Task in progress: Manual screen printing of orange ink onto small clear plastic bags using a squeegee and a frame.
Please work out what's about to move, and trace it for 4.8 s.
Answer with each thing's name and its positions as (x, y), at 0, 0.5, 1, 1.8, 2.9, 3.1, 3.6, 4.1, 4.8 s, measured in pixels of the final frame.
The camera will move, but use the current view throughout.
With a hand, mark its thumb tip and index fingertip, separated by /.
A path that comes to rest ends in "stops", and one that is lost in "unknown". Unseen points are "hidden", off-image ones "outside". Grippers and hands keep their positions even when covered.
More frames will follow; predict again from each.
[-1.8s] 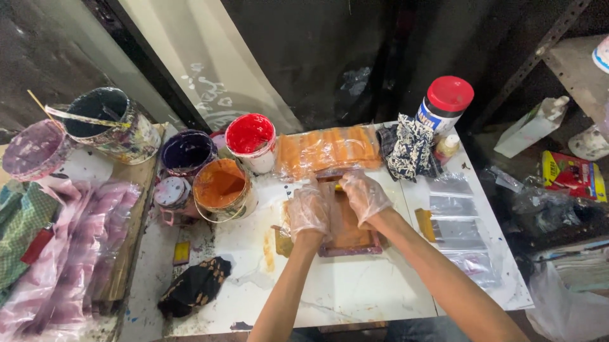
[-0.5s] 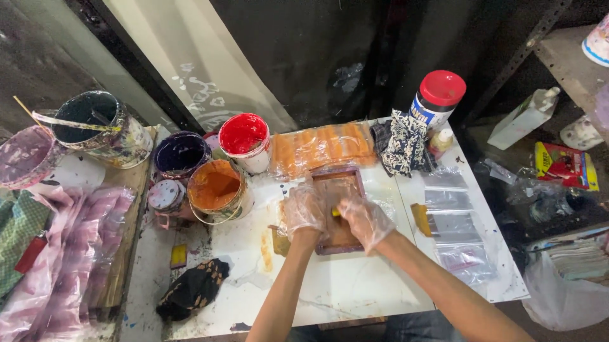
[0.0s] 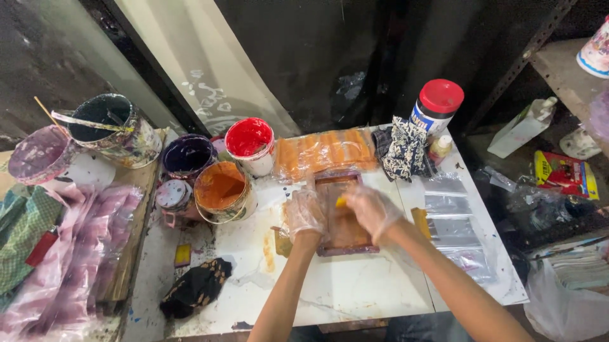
yellow squeegee: (342, 201) (339, 176) (340, 178) (339, 171) (372, 149) (378, 148) (385, 148) (356, 178) (358, 172)
wooden screen printing frame: (344, 213) (344, 210) (343, 212) (343, 205) (378, 186) (384, 185) (390, 187) (361, 213) (362, 207)
strip of clear plastic bags with orange print: (284, 219) (284, 219) (284, 219) (300, 215) (312, 214) (312, 214) (316, 213) (319, 214) (311, 216)
left hand: (319, 203)/(318, 200) (319, 201)/(310, 183) (296, 189)/(294, 187) (285, 208)/(273, 195) (266, 211)/(266, 203) (264, 215)/(266, 212) (277, 217)/(277, 215) (323, 192)/(326, 200) (278, 211)/(279, 217)
right hand: (345, 207)/(344, 205) (342, 168)/(344, 164) (354, 202)/(362, 203) (360, 193)/(361, 194) (391, 177)/(400, 169) (399, 177)/(406, 169) (405, 178)/(412, 171) (376, 204)/(380, 198) (376, 203)/(381, 195)

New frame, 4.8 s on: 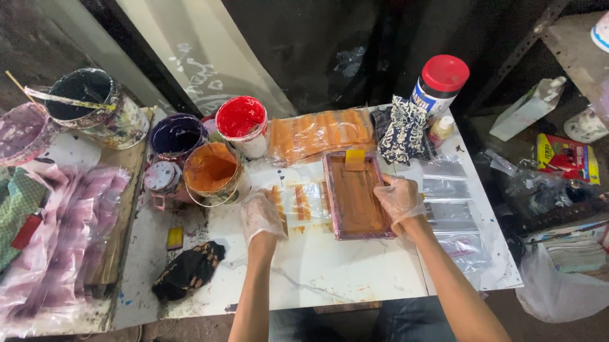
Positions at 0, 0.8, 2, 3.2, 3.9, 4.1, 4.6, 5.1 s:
yellow squeegee: (355, 159) (354, 154) (346, 162) (362, 116) (363, 126) (362, 127) (366, 129) (351, 164)
wooden screen printing frame: (359, 194) (356, 190) (348, 196) (369, 154) (368, 165) (367, 166) (371, 171) (354, 197)
strip of clear plastic bags with orange print: (306, 202) (315, 198) (308, 204) (320, 202) (302, 199) (308, 199) (324, 203) (330, 186)
left hand: (272, 197)/(273, 203) (307, 176)/(312, 167) (317, 187)/(316, 161) (329, 187)/(332, 178) (335, 191)/(338, 183) (339, 190)/(341, 183) (327, 181)/(331, 167) (324, 168)/(323, 155)
right hand: (373, 190)/(378, 182) (368, 180)/(376, 175) (366, 188)/(370, 183) (385, 145)/(389, 138) (383, 155)/(389, 147) (381, 155)/(387, 147) (384, 164)/(388, 156) (370, 189)/(376, 184)

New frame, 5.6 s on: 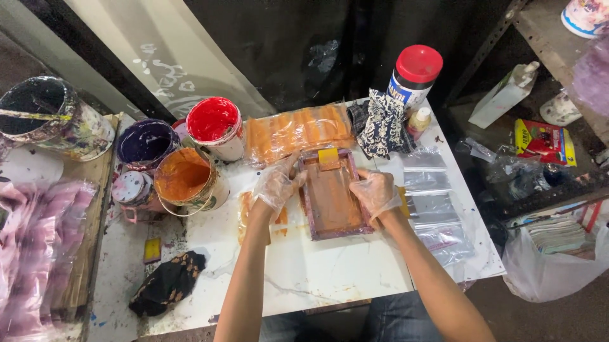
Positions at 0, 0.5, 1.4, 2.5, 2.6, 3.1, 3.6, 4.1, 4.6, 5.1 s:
yellow squeegee: (328, 159) (328, 159) (328, 159) (328, 159) (329, 158) (327, 157) (331, 177) (345, 173) (337, 170) (326, 185)
left hand: (305, 176)/(299, 153) (306, 174)/(300, 151) (305, 174)/(300, 151) (315, 168)/(306, 150) (316, 168)/(306, 150) (319, 167)/(305, 150) (311, 168)/(304, 149) stops
right hand: (352, 182)/(355, 177) (351, 181)/(355, 176) (352, 182)/(356, 178) (350, 154)/(344, 146) (341, 150)/(335, 143) (331, 162)/(333, 160) (338, 184)/(336, 186) (347, 184)/(352, 187) (341, 174)/(343, 177) (338, 191)/(338, 195)

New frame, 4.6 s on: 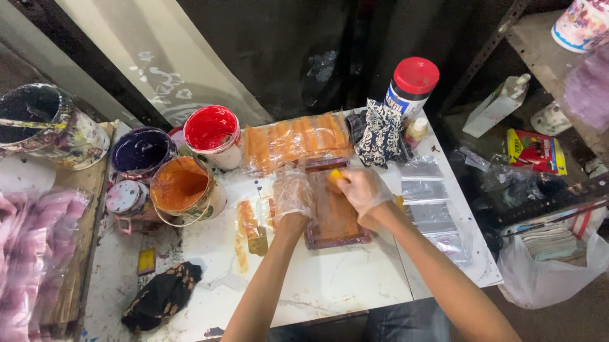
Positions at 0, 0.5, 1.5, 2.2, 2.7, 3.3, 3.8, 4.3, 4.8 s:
yellow squeegee: (336, 179) (326, 194) (326, 187) (338, 192) (332, 185) (330, 218) (325, 177) (332, 230) (325, 171)
right hand: (340, 183)/(343, 185) (338, 200)/(337, 204) (330, 189)/(332, 185) (349, 203)/(354, 210) (337, 189)/(342, 192) (335, 216)/(331, 215) (339, 194)/(337, 188) (342, 226)/(340, 234) (335, 175)/(331, 179)

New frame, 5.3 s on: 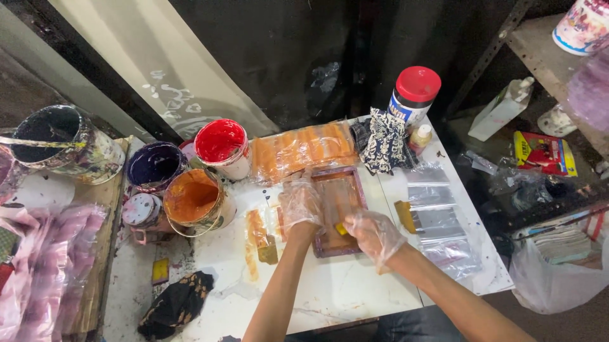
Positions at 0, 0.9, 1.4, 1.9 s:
yellow squeegee: (342, 229) (332, 182) (336, 222) (354, 186)
right hand: (345, 225)/(341, 227) (334, 190)/(333, 184) (341, 228)/(339, 224) (355, 193)/(352, 188)

